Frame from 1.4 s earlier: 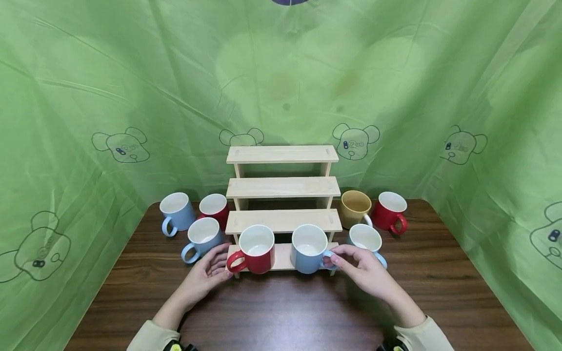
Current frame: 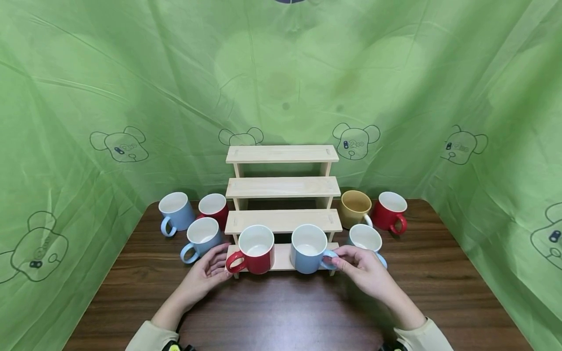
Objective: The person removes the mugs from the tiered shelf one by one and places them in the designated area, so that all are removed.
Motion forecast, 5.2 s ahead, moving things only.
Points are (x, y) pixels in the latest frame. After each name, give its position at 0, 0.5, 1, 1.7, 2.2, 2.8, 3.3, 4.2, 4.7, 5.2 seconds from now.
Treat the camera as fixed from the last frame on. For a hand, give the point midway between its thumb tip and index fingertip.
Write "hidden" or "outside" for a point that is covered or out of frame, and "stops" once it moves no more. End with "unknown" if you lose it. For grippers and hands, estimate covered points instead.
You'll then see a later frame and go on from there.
light blue mug: (308, 249) (309, 248) (309, 246) (312, 243) (317, 240) (339, 228) (372, 214) (409, 218) (414, 229) (408, 238)
right hand: (329, 262) (331, 261) (331, 261) (335, 257) (340, 254) (365, 245) (400, 234) (434, 241) (437, 250) (430, 259)

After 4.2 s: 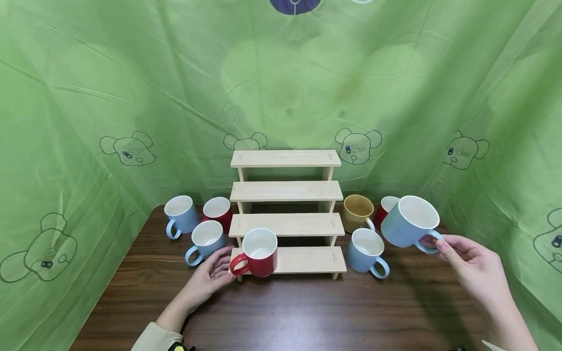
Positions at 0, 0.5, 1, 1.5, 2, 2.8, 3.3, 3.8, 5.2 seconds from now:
light blue mug: (410, 221) (416, 232) (410, 242) (406, 245) stops
right hand: (436, 244) (439, 253) (433, 262) (428, 266) (426, 264) (425, 267) (434, 256) (402, 251) (337, 261)

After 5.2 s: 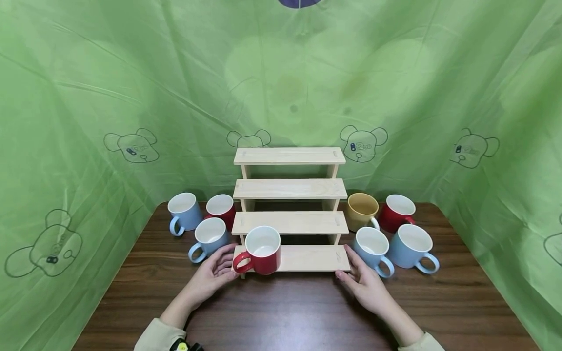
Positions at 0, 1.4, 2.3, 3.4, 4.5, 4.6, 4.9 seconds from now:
red mug: (263, 250) (263, 250) (263, 250) (263, 250) (231, 228) (222, 224) (200, 218)
left hand: (234, 260) (232, 259) (240, 262) (241, 268) (202, 249) (193, 246) (170, 242)

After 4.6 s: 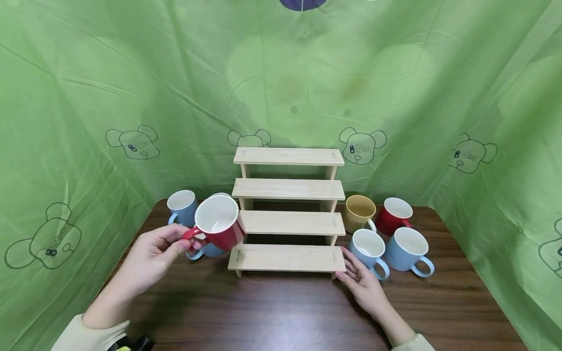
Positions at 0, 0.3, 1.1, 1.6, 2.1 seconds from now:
red mug: (220, 222) (198, 215) (158, 221) (163, 233) (171, 239)
left hand: (191, 243) (168, 238) (138, 244) (146, 254) (151, 257)

